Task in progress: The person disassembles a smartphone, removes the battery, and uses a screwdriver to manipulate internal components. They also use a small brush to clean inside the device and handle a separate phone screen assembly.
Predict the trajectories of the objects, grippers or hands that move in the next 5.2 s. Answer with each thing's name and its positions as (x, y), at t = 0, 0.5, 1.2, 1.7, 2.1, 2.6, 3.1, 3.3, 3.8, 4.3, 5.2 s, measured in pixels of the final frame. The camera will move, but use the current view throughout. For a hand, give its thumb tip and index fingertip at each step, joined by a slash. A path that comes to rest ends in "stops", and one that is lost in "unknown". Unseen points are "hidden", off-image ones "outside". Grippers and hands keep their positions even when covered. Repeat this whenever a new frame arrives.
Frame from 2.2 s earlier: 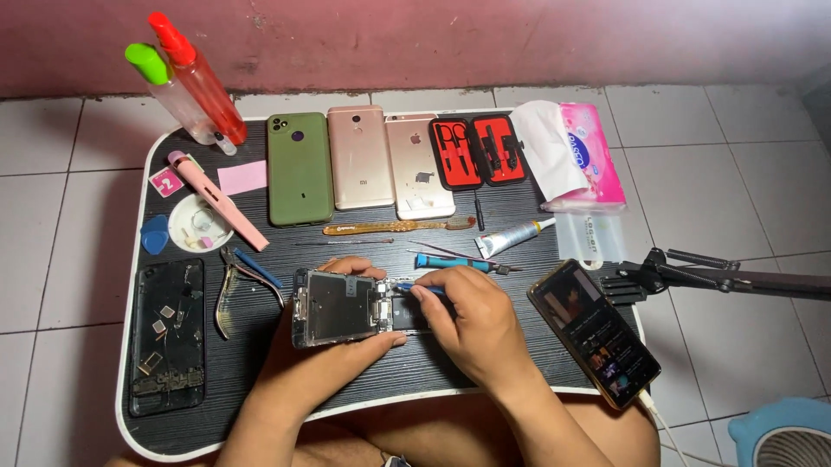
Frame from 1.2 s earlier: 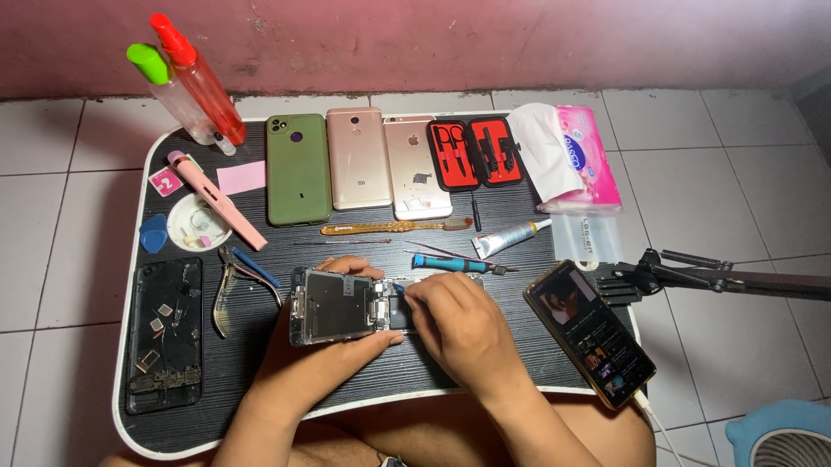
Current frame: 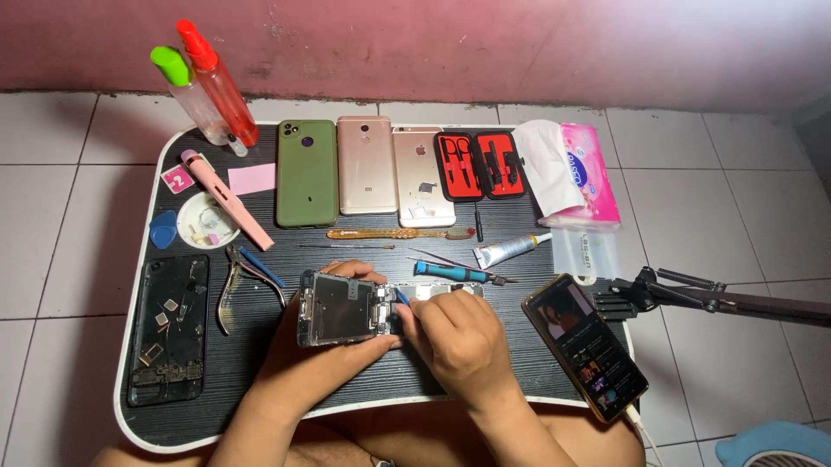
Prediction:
blue plastic pry tool: (405, 301) (407, 300) (421, 313) (414, 317) (409, 320) (399, 312) (406, 314) (421, 311) (413, 297) stops
right hand: (400, 308)/(420, 317) (403, 303)/(426, 319) (412, 312)/(415, 306) (408, 320)/(417, 322) (401, 322)/(413, 330) (396, 320)/(410, 349) (407, 325)/(416, 329) (424, 318)/(427, 310) (426, 308)/(425, 300) (431, 302)/(419, 295) (427, 304)/(423, 302)

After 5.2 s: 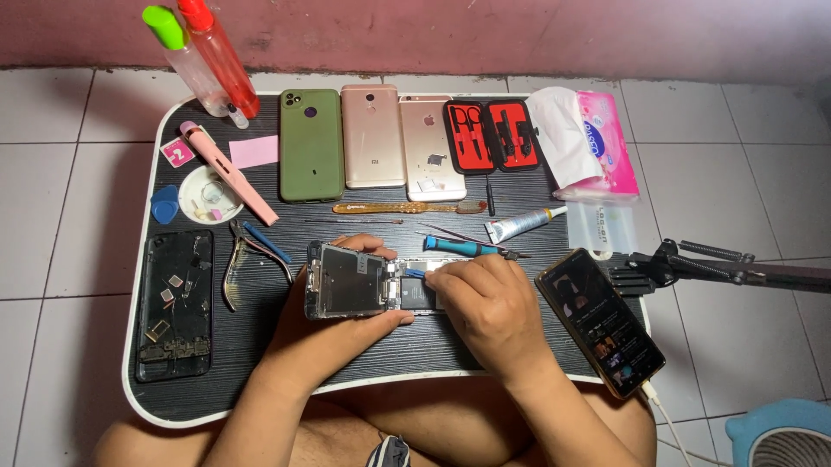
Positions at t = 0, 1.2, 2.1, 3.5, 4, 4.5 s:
blue plastic pry tool: (418, 274) (417, 280) (424, 272) (438, 266) (426, 278) (418, 272)
right hand: (436, 281)/(432, 279) (437, 285)/(434, 285) (418, 276)/(441, 286) (449, 271)/(445, 263) (426, 283)/(431, 278) (422, 282)/(425, 279)

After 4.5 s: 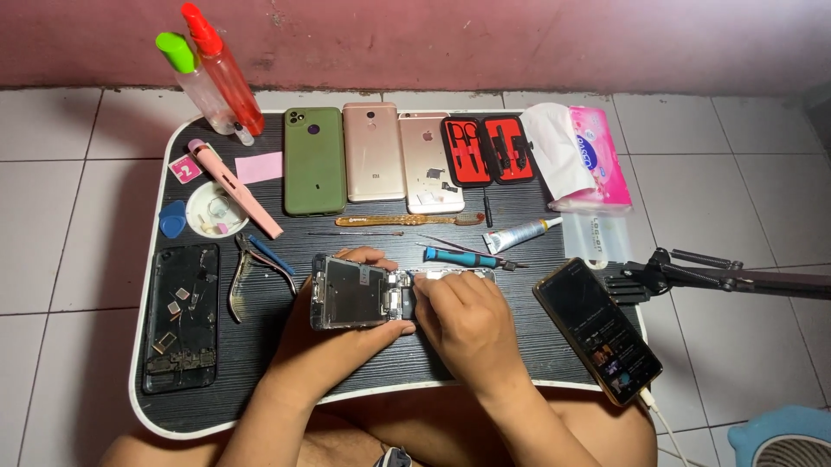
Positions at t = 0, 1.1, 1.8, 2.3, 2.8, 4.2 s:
left hand: (410, 327)/(389, 269) (385, 313)/(384, 274) (389, 306)/(385, 267) (393, 309)/(385, 267) (396, 319)/(387, 261) (408, 324)/(391, 271)
right hand: (421, 292)/(423, 288) (408, 304)/(414, 303) (408, 296)/(416, 312) (407, 297)/(412, 303) (415, 306)/(418, 300) (427, 289)/(422, 273)

